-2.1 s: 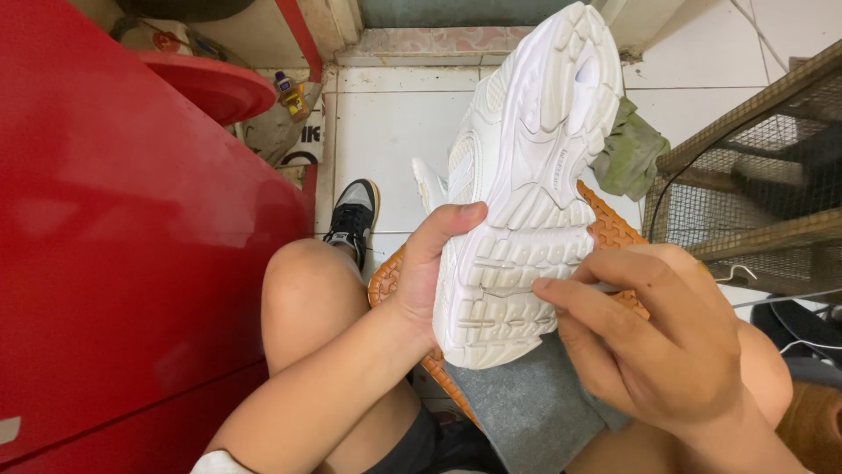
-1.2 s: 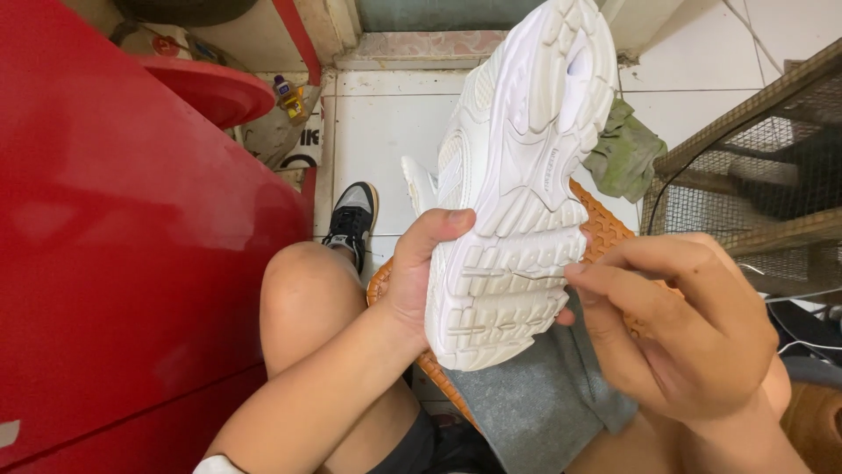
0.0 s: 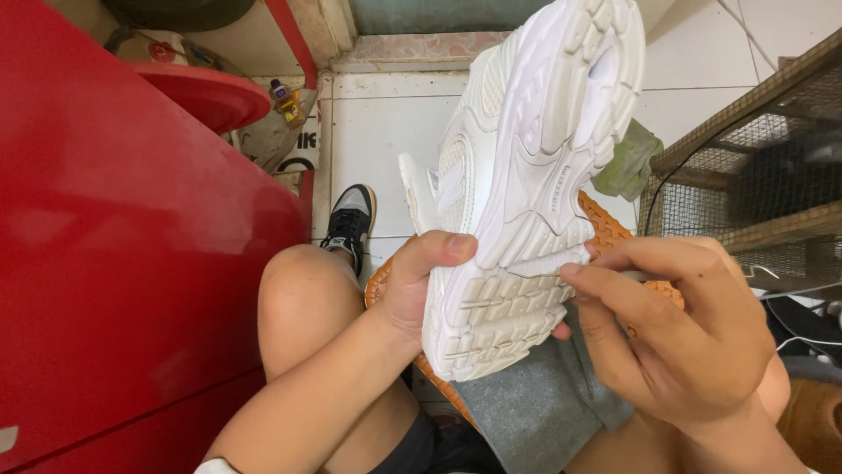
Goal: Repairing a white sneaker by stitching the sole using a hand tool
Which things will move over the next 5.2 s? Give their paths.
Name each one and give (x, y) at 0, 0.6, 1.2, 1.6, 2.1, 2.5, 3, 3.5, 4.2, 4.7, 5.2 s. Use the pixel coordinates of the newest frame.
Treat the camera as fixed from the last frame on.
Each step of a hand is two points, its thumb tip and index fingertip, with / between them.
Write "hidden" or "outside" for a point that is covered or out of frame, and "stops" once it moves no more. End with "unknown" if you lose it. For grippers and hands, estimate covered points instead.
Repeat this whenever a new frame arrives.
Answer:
white sneaker: (524, 195) (523, 193) (522, 193) (522, 193) (506, 183) (522, 151) (504, 256) (476, 256) (476, 256) (483, 280) (491, 287)
thin metal pick tool: (626, 275) (623, 275) (626, 279) (624, 277) (649, 268) (821, 167) (746, 158) (673, 160) (683, 214) (633, 222) (607, 215)
left hand: (468, 250)/(541, 225) (466, 248)/(541, 230) (466, 248)/(548, 231) (471, 247)/(552, 230) (461, 239)/(561, 211) (485, 265)/(461, 158) (495, 347)/(502, 173) (402, 141)/(404, 122) (430, 170)/(432, 121) (425, 254)/(450, 207) (470, 234)/(467, 228)
right hand: (593, 272)/(571, 273) (585, 272)/(567, 269) (587, 275)/(573, 276) (586, 273)/(567, 267) (628, 258)/(624, 260) (792, 159)/(799, 151) (721, 138)/(721, 124) (643, 161)/(638, 150) (633, 260)/(620, 212) (588, 247)/(581, 183) (572, 225)/(561, 183)

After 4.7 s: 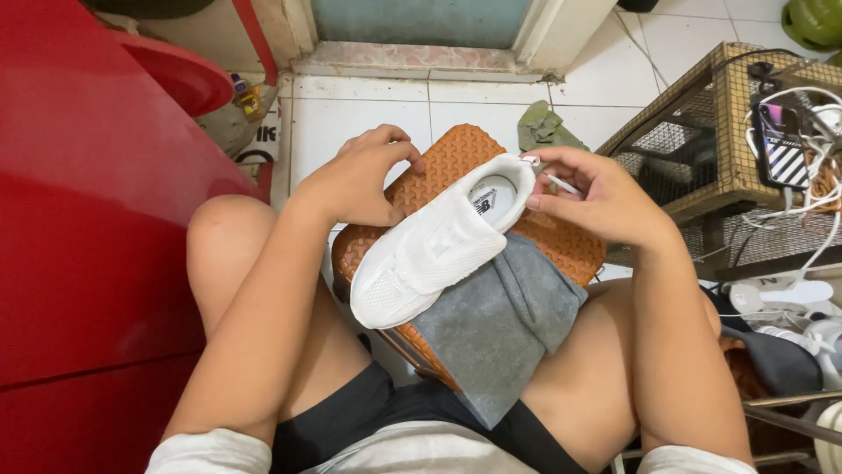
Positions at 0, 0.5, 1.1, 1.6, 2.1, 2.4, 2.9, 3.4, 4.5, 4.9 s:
white sneaker: (443, 242) (451, 247) (501, 218) (422, 119) (421, 161) (439, 165) (465, 192) (472, 202) (467, 191) (466, 190)
thin metal pick tool: (563, 184) (544, 179) (607, 125) (564, 162) (527, 192) (538, 204) (541, 222) (629, 154) (595, 161) (591, 166)
left hand: (392, 216)/(414, 177) (433, 199)/(429, 197) (487, 186)/(516, 203) (448, 153)/(419, 109) (445, 211)/(425, 160) (451, 204)/(445, 158) (472, 221)/(475, 178) (441, 189)/(475, 182) (455, 201)/(467, 172) (452, 197)/(467, 174)
right hand: (529, 207)/(523, 155) (516, 188)/(507, 154) (571, 126)/(575, 105) (498, 178)/(539, 120) (458, 230)/(512, 140) (468, 222)/(502, 167) (468, 237)/(509, 173) (653, 156)/(604, 113) (602, 162)/(562, 151) (595, 163)/(557, 156)

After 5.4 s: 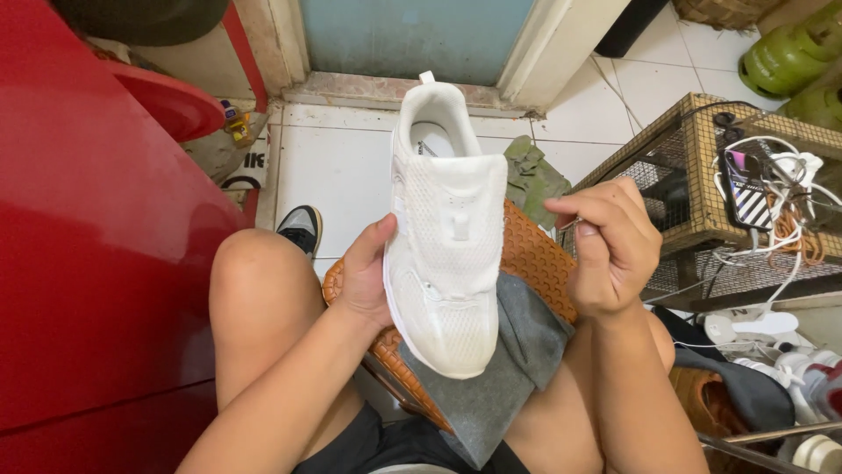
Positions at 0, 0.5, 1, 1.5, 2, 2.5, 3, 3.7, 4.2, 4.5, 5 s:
white sneaker: (445, 230) (432, 243) (447, 236) (431, 204) (424, 205) (471, 236) (462, 238) stops
thin metal pick tool: (574, 221) (561, 225) (561, 217) (572, 233) (519, 225) (575, 206) (556, 206) (513, 231) (513, 257) stops
left hand: (395, 217)/(440, 198) (375, 233)/(462, 204) (375, 217)/(440, 196) (398, 193)/(424, 172) (403, 184)/(416, 170) (436, 207)/(448, 210) (251, 163)/(406, 146) (331, 155)/(353, 188) (373, 170)/(389, 177) (407, 189)/(413, 196) (430, 217)/(432, 209)
right hand: (584, 221)/(546, 206) (574, 225)/(536, 207) (574, 214)/(537, 199) (530, 207)/(544, 169) (490, 240)/(508, 156) (551, 219)/(566, 201) (547, 216)/(557, 205) (515, 237)/(511, 236) (508, 243)/(509, 234) (515, 235)/(505, 213) (518, 227)/(506, 202)

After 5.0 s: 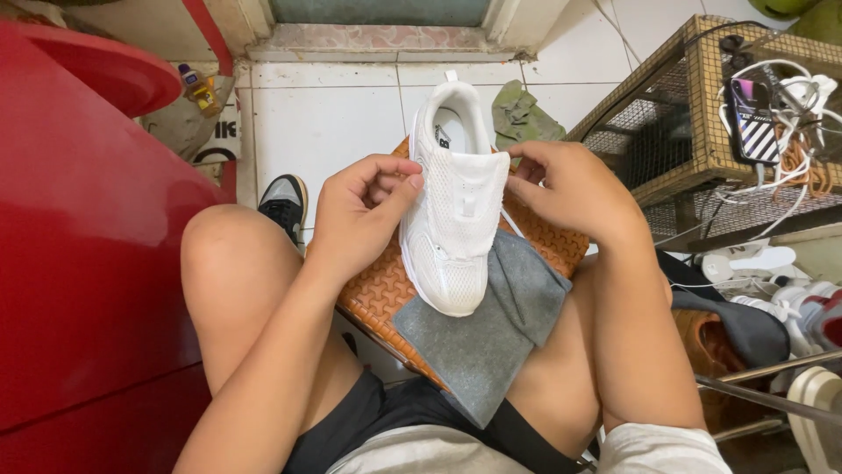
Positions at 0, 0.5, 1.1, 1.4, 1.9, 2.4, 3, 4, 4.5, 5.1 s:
white sneaker: (453, 200) (452, 200) (450, 197) (454, 176) (447, 196) (439, 229) (351, 112) (382, 92) stops
left hand: (416, 181)/(417, 172) (394, 177)/(417, 169) (396, 181)/(400, 157) (400, 176)/(410, 138) (401, 190)/(378, 132) (410, 203)/(422, 172) (317, 118)/(302, 103) (216, 131)/(319, 84) stops
right hand: (513, 184)/(499, 158) (505, 203)/(507, 194) (500, 149)/(475, 146) (537, 158)/(490, 121) (532, 171)/(485, 138) (554, 151)/(456, 153) (485, 148)/(479, 105) (512, 121)/(502, 85) stops

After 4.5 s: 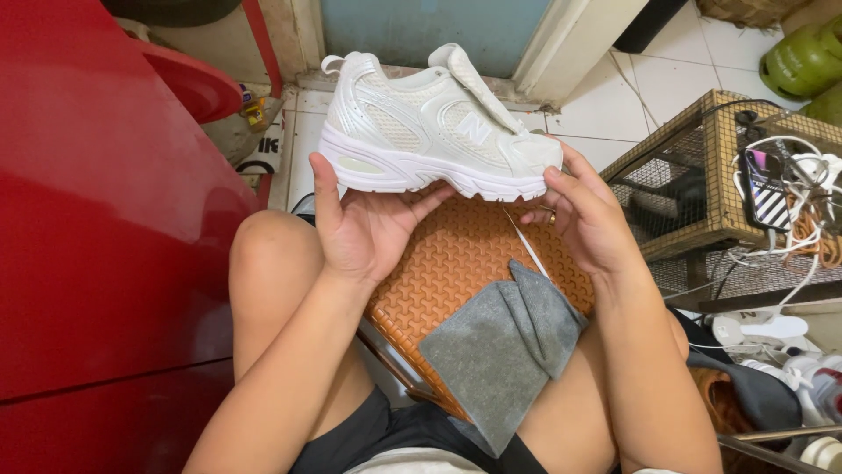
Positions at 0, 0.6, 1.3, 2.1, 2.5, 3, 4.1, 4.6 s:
white sneaker: (437, 133) (436, 135) (436, 143) (406, 194) (407, 189) (410, 176) (416, 182) (422, 197)
thin metal pick tool: (528, 245) (528, 245) (528, 245) hidden hidden hidden hidden (585, 194)
left hand: (305, 151)/(389, 120) (304, 148)/(385, 121) (292, 151)/(366, 122) (266, 146)/(320, 104) (270, 147)/(323, 106) (276, 146)/(326, 111) (282, 142)/(333, 110) (287, 134)/(346, 103)
right hand: (550, 170)/(541, 138) (548, 171)/(541, 140) (560, 177)/(570, 123) (527, 302)/(527, 204) (524, 287)/(525, 195) (508, 261)/(528, 168) (518, 226)/(531, 232) (564, 170)/(568, 165)

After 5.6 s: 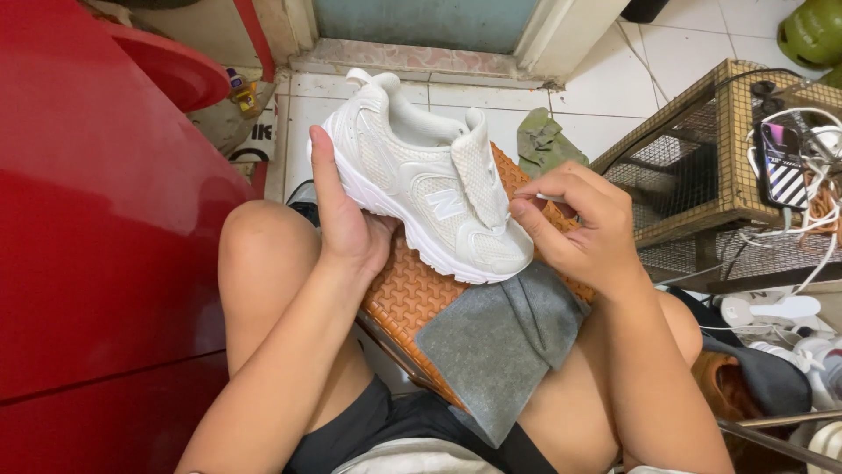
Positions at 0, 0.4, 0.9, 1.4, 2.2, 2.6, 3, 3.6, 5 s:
white sneaker: (428, 184) (458, 205) (451, 216) (442, 211) stops
thin metal pick tool: (553, 198) (555, 211) (516, 228) (480, 240) (473, 257) (473, 254) (471, 254) (481, 256) (473, 254)
left hand: (311, 122)/(381, 112) (398, 147)/(421, 161) (406, 208)/(396, 211) (430, 225)/(442, 184) (423, 219)/(441, 180) (425, 220)/(441, 180) (424, 219)/(441, 181) (429, 237)/(448, 174) (417, 249)/(451, 178)
right hand: (510, 194)/(514, 196) (512, 214)/(527, 220) (485, 244)/(496, 228) (469, 234)/(466, 241) (477, 239)/(450, 238) (475, 246)/(458, 238) (476, 245)/(450, 244) (456, 245)/(463, 244) (445, 240)/(462, 243)

